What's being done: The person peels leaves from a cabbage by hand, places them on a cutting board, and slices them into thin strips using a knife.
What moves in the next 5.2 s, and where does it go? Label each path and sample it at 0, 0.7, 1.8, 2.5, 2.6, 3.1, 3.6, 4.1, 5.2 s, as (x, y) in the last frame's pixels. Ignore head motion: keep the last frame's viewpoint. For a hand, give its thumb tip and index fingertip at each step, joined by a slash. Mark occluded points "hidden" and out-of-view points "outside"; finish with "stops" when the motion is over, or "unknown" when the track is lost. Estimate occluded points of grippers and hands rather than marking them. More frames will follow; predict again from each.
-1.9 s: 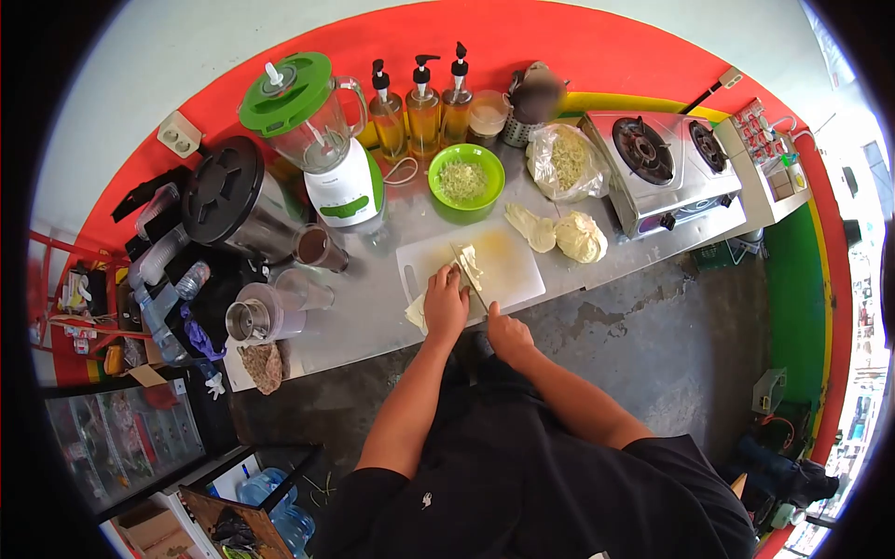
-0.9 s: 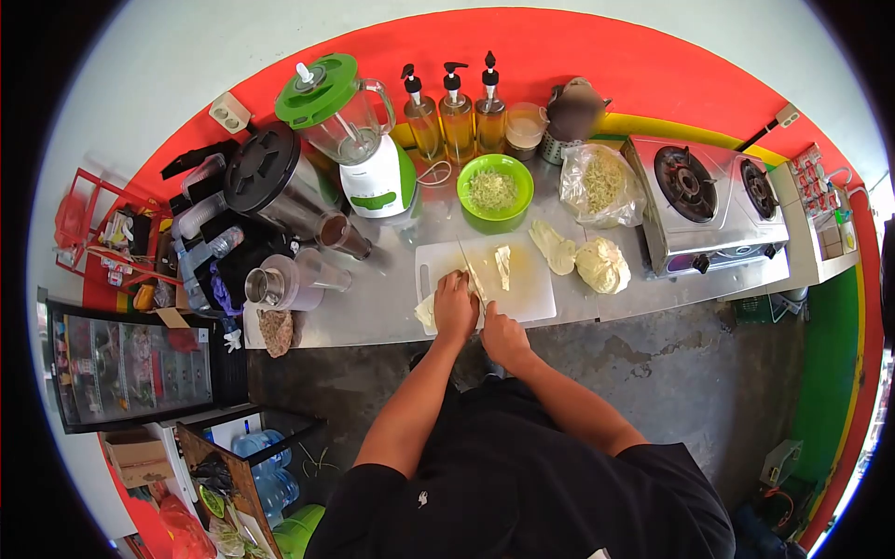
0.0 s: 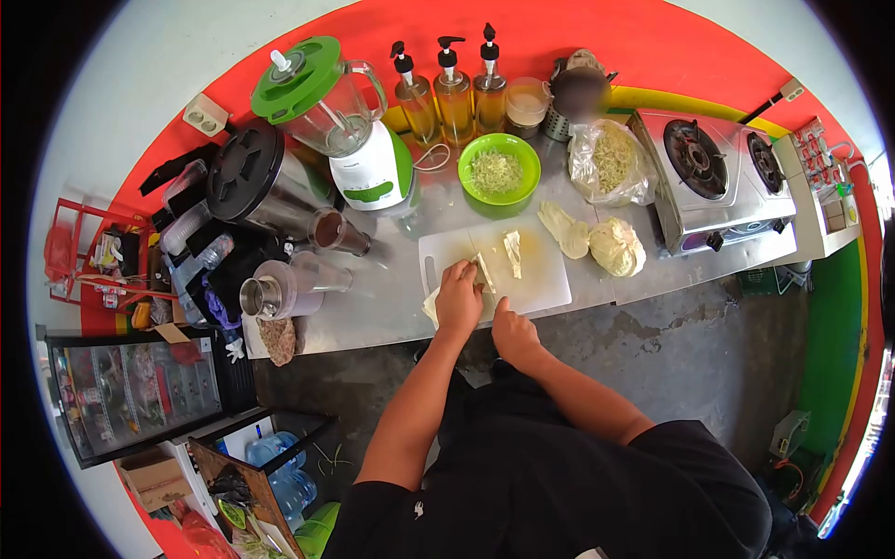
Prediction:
kitchen knife: (485, 275) (491, 273) (489, 270) (506, 261) (508, 262) (484, 269) (480, 260) (492, 269) (483, 264)
right hand: (501, 317)/(506, 309) (507, 322)/(517, 310) (504, 310)/(510, 301) (518, 302)/(525, 293) (518, 300)/(524, 292) (503, 308)/(508, 302) (496, 294)/(500, 284) (507, 306)/(512, 301) (495, 305)/(502, 294)

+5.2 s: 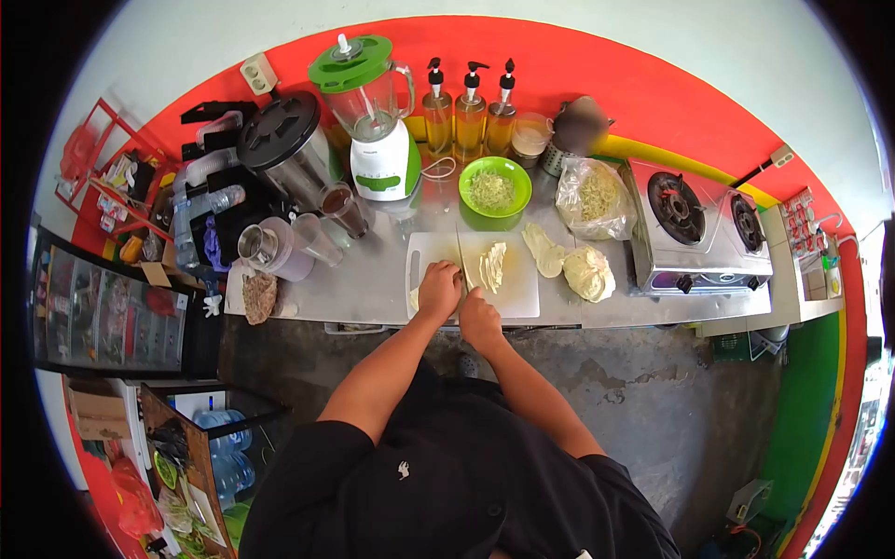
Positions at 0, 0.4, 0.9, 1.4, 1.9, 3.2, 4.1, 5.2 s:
kitchen knife: (464, 266) (465, 272) (453, 281) (460, 277) (460, 268) (460, 281) (459, 278) (455, 276)
cabbage leaf: (422, 295) (452, 283) (456, 277) (458, 276) (457, 269) (455, 281) stops
right hand: (468, 305)/(476, 297) (471, 312)/(477, 305) (462, 322)/(467, 316) (474, 315)/(477, 309) (468, 304)/(474, 297) (473, 321)/(479, 313) (469, 324)/(476, 313) (465, 322)/(472, 310)

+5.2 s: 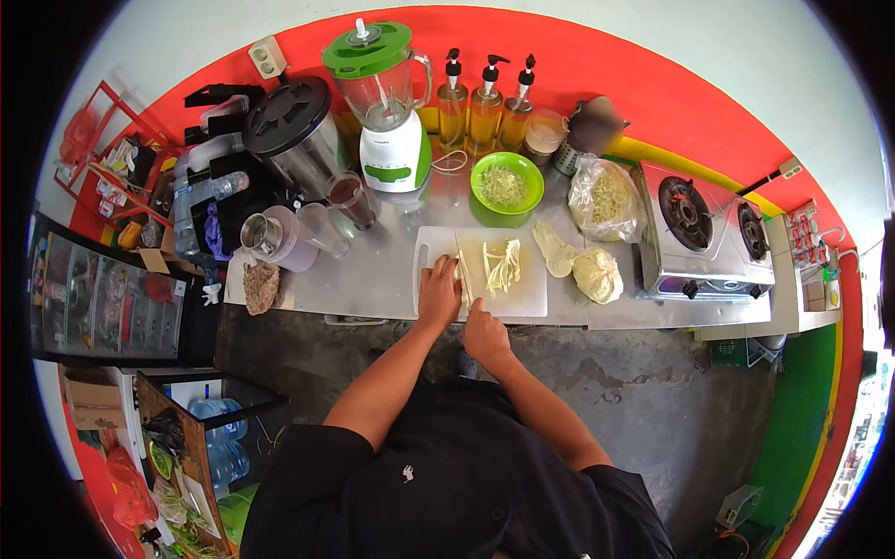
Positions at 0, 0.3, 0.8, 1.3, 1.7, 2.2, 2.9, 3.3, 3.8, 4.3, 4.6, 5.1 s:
kitchen knife: (464, 273) (465, 277) (464, 265) (465, 270) (486, 268) (466, 270) stops

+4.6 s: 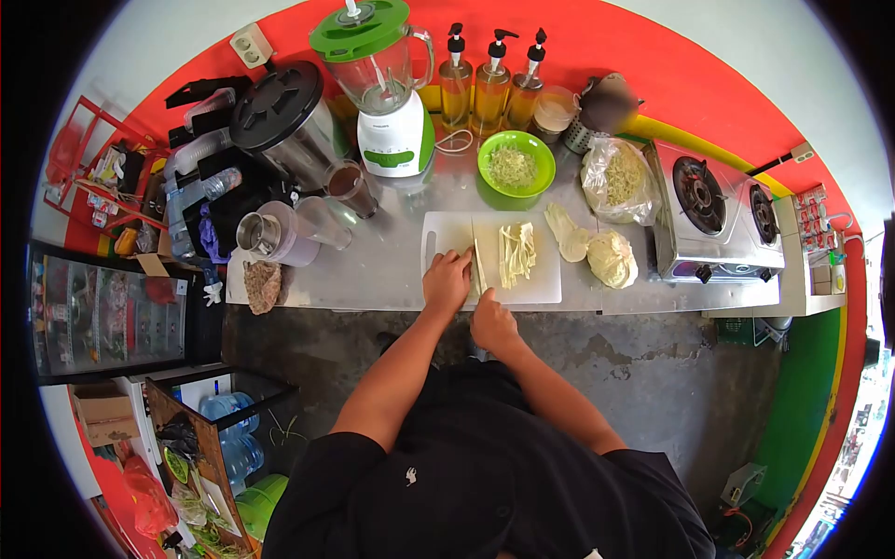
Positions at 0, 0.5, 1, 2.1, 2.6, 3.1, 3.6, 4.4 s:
kitchen knife: (478, 261) (478, 260) (479, 256) (476, 257) (489, 260) (473, 260) (473, 261) (547, 256)
left hand: (467, 263)/(472, 246) (467, 261)/(471, 244) (467, 257)/(463, 248) (467, 258)/(466, 247) (466, 260)/(465, 251) (465, 261)/(464, 251) (464, 260)/(462, 252) (460, 273)/(457, 263)
right hand: (478, 311)/(490, 298) (483, 306)/(492, 297) (484, 305)/(495, 290) (482, 305)/(490, 294) (490, 307)/(500, 296) (477, 307)/(489, 289) (470, 311)/(482, 298) (536, 297)/(548, 286)

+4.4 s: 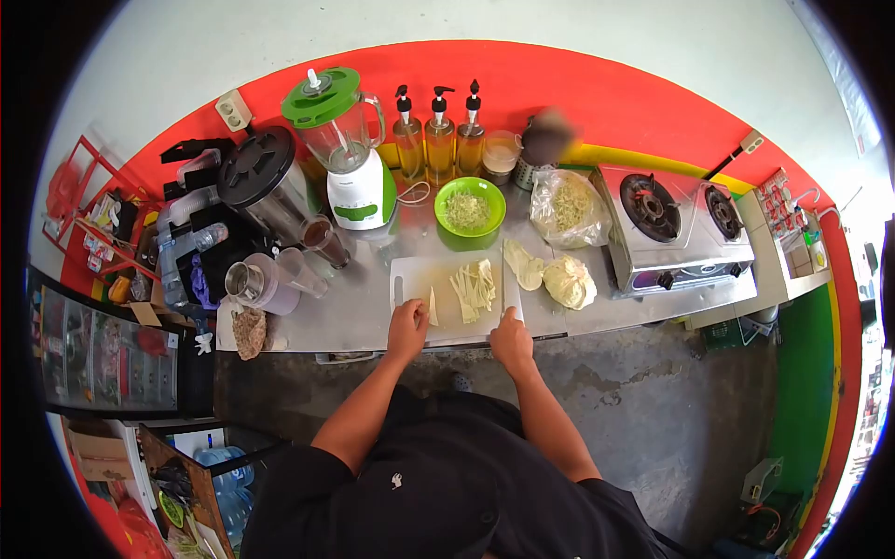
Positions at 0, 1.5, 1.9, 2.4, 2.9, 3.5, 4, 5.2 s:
kitchen knife: (505, 286) (493, 283) (502, 282) (502, 283) (499, 283) (500, 289) (488, 294) (485, 298)
cabbage leaf: (432, 307) hidden hidden (398, 293) (418, 279) (466, 308) (469, 308) (477, 309)
pile of cabbage strips: (474, 289) (413, 296) stops
left hand: (426, 311)/(423, 302) (402, 287)/(392, 273) (399, 291)/(395, 287) (390, 288)/(389, 287) (416, 275)/(418, 276) (451, 308)/(451, 299) (481, 308)/(481, 303) (478, 306)/(479, 300)
right hand: (498, 326)/(510, 315) (492, 322)/(500, 314) (495, 320)/(500, 313) (494, 321)/(501, 318) (496, 320)/(502, 315) (495, 322)/(505, 319) (493, 333)/(504, 328) (488, 340)/(495, 330)

